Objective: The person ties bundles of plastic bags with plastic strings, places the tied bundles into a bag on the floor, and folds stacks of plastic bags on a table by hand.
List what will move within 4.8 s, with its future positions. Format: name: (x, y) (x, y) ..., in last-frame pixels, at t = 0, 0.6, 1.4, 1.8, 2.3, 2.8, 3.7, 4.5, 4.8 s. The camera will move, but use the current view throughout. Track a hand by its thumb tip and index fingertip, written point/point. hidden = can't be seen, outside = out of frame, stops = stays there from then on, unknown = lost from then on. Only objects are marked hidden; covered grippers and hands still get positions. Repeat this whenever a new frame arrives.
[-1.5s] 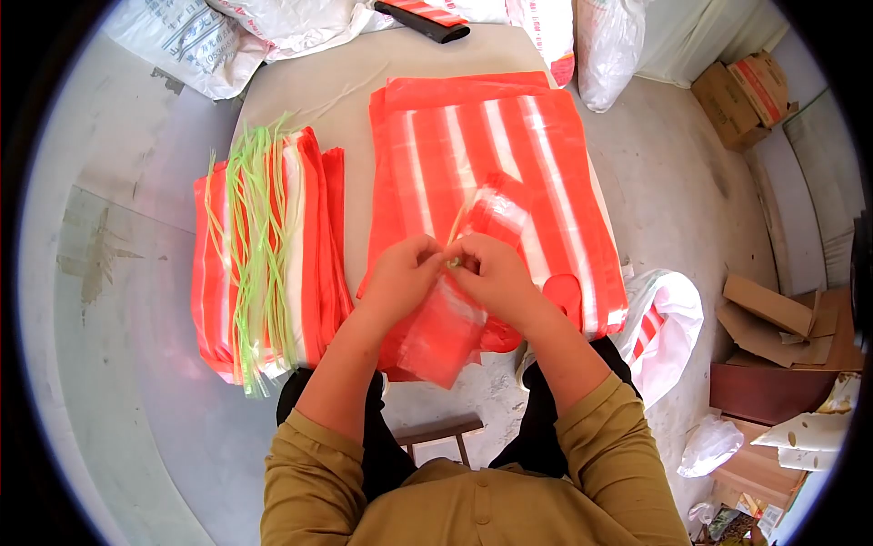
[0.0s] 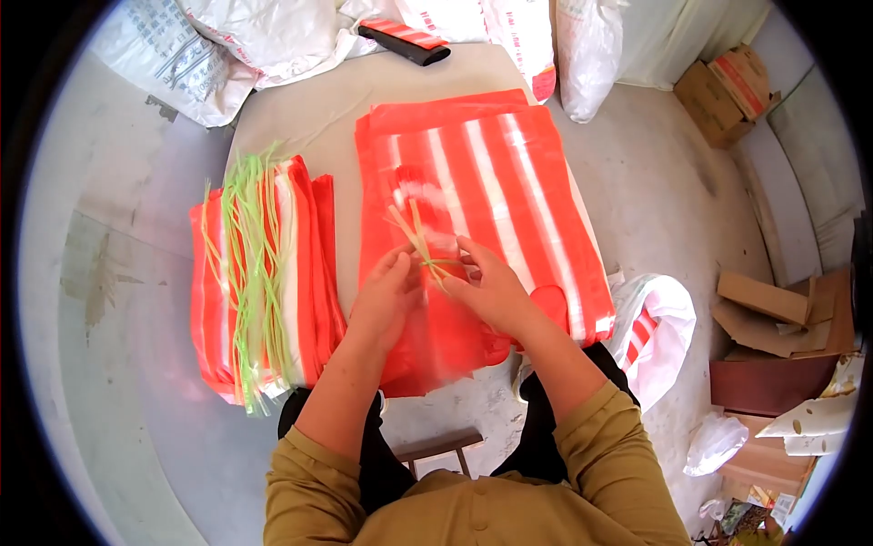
red and white striped plastic bag bundle: (431, 280) (427, 282) (617, 276) (665, 339) (615, 345) (629, 343) hidden hidden hidden
red and white striped plastic bag stack: (477, 205) (477, 205) (477, 205) (477, 205) (477, 205) (477, 205) (477, 205) (445, 241) (460, 233)
yellow-green plastic string: (427, 259) (438, 293) (629, 311) (655, 353) (612, 349) hidden hidden hidden hidden
left hand: (405, 254)/(419, 247) (396, 243)/(401, 232) (334, 235)/(351, 222) (365, 247)/(379, 239) (371, 246)/(392, 237) (371, 244)/(395, 237) (380, 276)/(389, 271) (397, 274)/(400, 263) (394, 265)/(398, 254)
right hand: (444, 283)/(461, 233) (447, 300)/(448, 247) (639, 334)/(648, 281) (660, 357)/(663, 338) (592, 381)/(609, 364) (591, 367)/(606, 354) (564, 326)/(563, 315) (516, 289)/(508, 286) (526, 279)/(514, 273)

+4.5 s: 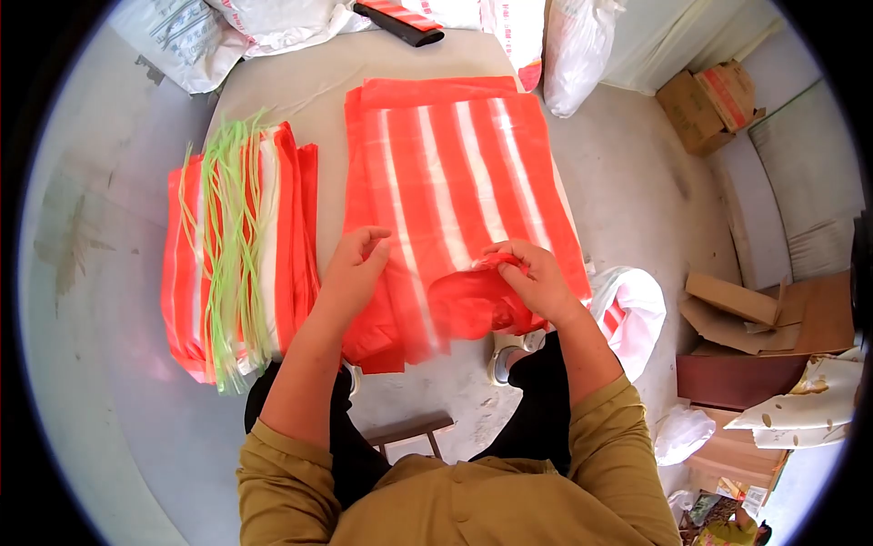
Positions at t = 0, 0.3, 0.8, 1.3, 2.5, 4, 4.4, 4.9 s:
left hand: (383, 242)/(385, 233) (380, 233)/(383, 224) (416, 319)/(414, 281) (437, 253)/(431, 241) (484, 276)/(485, 261) (480, 285)/(492, 266) (476, 286)/(484, 273) (479, 280)/(498, 267)
right hand: (501, 264)/(492, 261) (511, 255)/(499, 249) (511, 276)/(504, 270) (506, 302)/(501, 299) (519, 262)/(512, 250) (535, 238)/(522, 233) (515, 237)/(502, 229) (499, 251)/(495, 232)

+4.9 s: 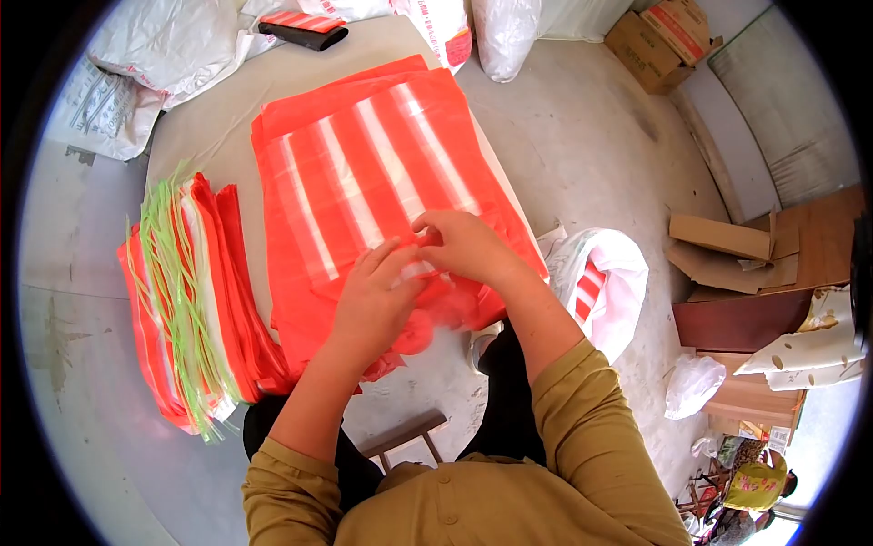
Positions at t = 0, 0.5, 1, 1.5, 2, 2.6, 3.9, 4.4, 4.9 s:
red and white striped plastic bag stack: (379, 188) (373, 183) (373, 181) (369, 182) (366, 204) (363, 210) (370, 208) (365, 206) (366, 201)
left hand: (405, 291)/(420, 273) (406, 270)/(398, 266) (405, 274)/(404, 254) (386, 272)/(396, 247) (359, 301)/(364, 280) (317, 274)/(309, 264) (299, 264)/(287, 265) (302, 300)/(300, 266) (289, 285)/(297, 259)
right hand: (424, 253)/(419, 231) (439, 278)/(430, 272) (442, 269)/(419, 257) (438, 259)/(414, 247) (414, 277)/(406, 270) (401, 241)/(406, 229) (466, 229)/(474, 219) (474, 257)/(465, 233) (482, 242)/(460, 225)

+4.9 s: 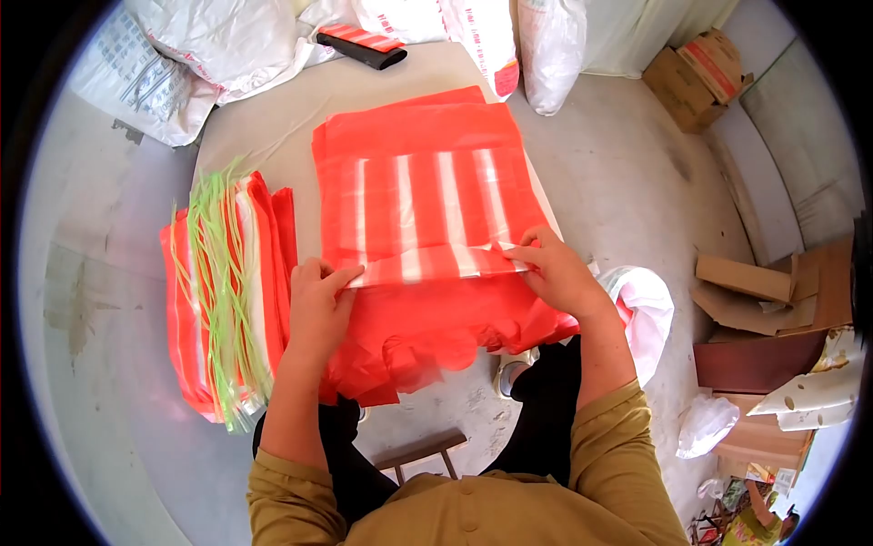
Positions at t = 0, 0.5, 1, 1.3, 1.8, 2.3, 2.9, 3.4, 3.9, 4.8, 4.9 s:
red and white striped plastic bag stack: (428, 222) (425, 250) (427, 247) (427, 243) (425, 237) (431, 255) (420, 251) (424, 252) (421, 254) (418, 258) (413, 259)
left hand: (344, 292)/(355, 268) (346, 269)/(331, 243) (351, 275)/(345, 251) (365, 300)/(372, 262) (354, 285)/(365, 257) (349, 273)/(328, 236) (342, 267)/(334, 243) (339, 273)/(333, 247) (343, 270)/(337, 244) (369, 288)/(362, 259) (316, 274)/(311, 262)
right hand: (530, 272)/(512, 254) (517, 239)/(519, 233) (512, 246)/(517, 232) (507, 286)/(491, 255) (517, 273)/(495, 247) (519, 235)/(522, 211) (499, 220)/(505, 200) (504, 223)/(512, 203) (494, 217)/(499, 200) (472, 252)/(483, 215) (480, 237)/(491, 205)

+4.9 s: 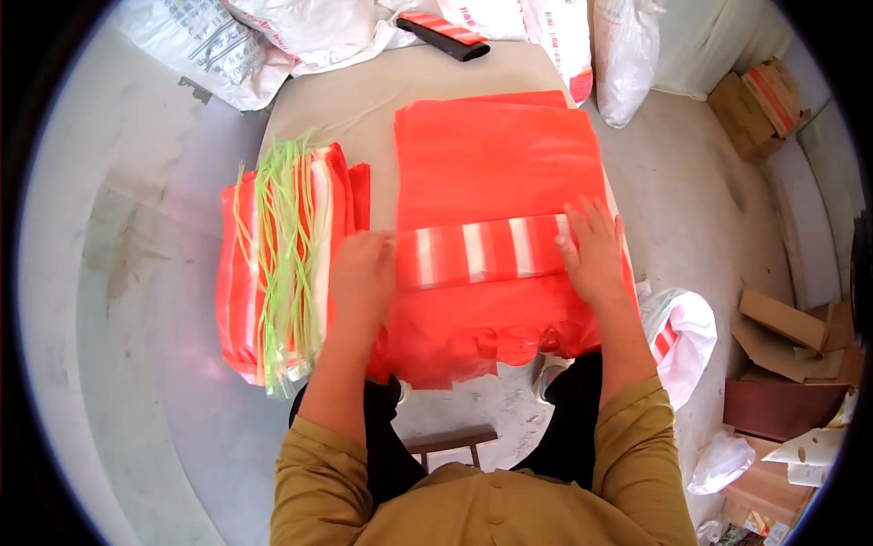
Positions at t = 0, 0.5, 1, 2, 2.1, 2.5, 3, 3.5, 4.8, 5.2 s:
red and white striped plastic bag stack: (488, 250) (476, 251) (507, 241) (519, 279) (522, 287) (483, 255) (485, 273) stops
yellow-green plastic string: hidden (294, 224) (446, 227) (525, 252) (523, 260) (525, 257) (454, 263) (440, 245) (467, 243) (463, 251)
left hand: (391, 251)/(387, 238) (321, 248)/(313, 239) (446, 265)/(449, 254) (475, 279)/(494, 257) (474, 285)/(489, 266) (473, 248)/(459, 253) (458, 260)/(461, 256) (435, 238)/(450, 211) (459, 255)/(459, 261) (463, 257)/(461, 264)
right hand: (555, 238)/(568, 209) (540, 235)/(546, 207) (470, 280)/(453, 248) (539, 255)/(540, 260) (543, 260)/(538, 264) (536, 261)/(533, 267) (483, 248)/(466, 243) (455, 264)/(455, 271) (472, 247)/(466, 246) (481, 259)/(469, 253)

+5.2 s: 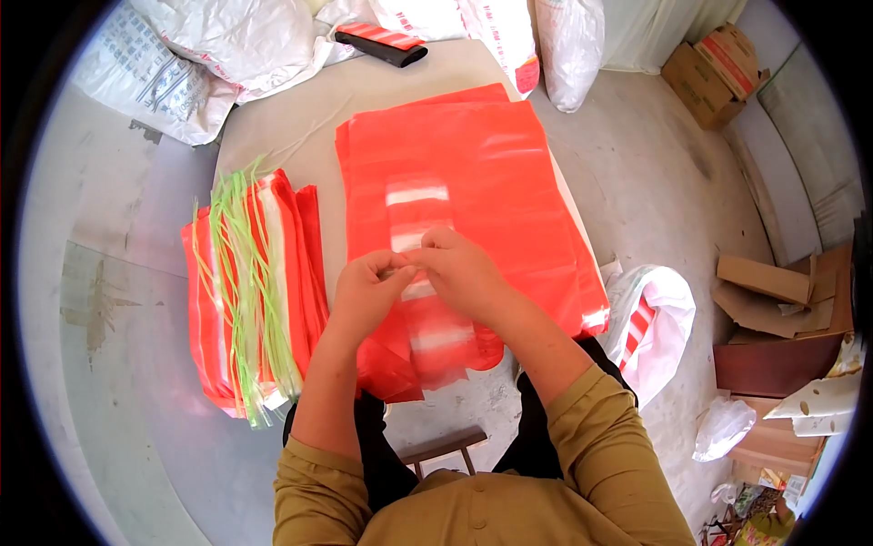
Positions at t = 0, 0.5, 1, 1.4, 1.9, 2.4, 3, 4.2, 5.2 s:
yellow-green plastic string: (411, 262) (419, 275) (414, 264) (414, 271) (408, 269) (423, 241) (420, 253) (421, 268) (430, 276)
left hand: (410, 268)/(410, 275) (409, 269)/(409, 272) (380, 265)/(367, 271) (380, 273)/(368, 281) (391, 263)/(394, 276) (422, 271)/(429, 252) (419, 270)/(420, 274) (417, 273)/(416, 275) (386, 263)/(381, 253)
right hand: (430, 267)/(417, 263) (415, 285)/(426, 287) (451, 264)/(456, 268) (439, 263)/(442, 271) (415, 273)/(419, 277) (422, 265)/(420, 268) (431, 271)/(428, 263) (433, 271)/(425, 264) (465, 263)/(466, 231)

